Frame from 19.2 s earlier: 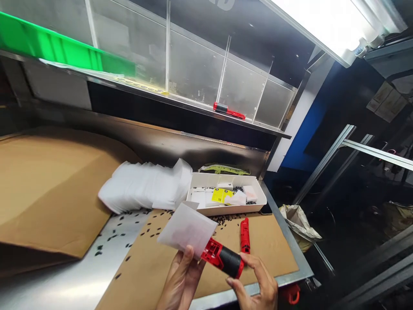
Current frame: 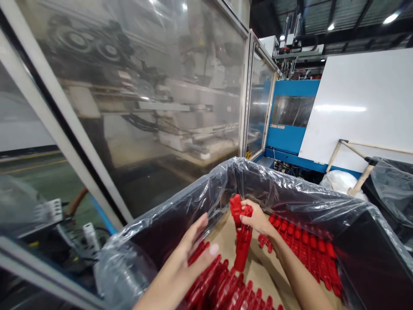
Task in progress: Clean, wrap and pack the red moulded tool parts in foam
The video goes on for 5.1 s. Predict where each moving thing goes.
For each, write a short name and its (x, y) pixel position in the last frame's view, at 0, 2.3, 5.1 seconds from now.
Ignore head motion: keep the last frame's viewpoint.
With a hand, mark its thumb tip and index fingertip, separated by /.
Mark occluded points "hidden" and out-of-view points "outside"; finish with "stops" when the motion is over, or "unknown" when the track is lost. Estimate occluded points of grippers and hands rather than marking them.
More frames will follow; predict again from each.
bunch of red moulded housings: (241, 228) (184, 247) hidden
left hand: (215, 238)/(206, 217) (199, 233)/(207, 232) unknown
right hand: (234, 215)/(235, 210) (255, 237)/(255, 230) unknown

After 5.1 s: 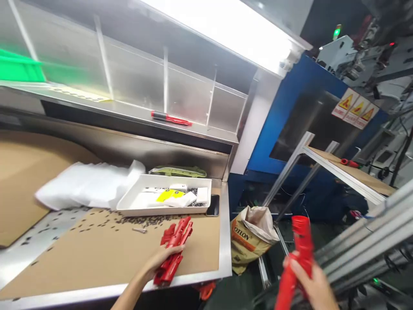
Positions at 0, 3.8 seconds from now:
bunch of red moulded housings: (173, 250) (176, 242)

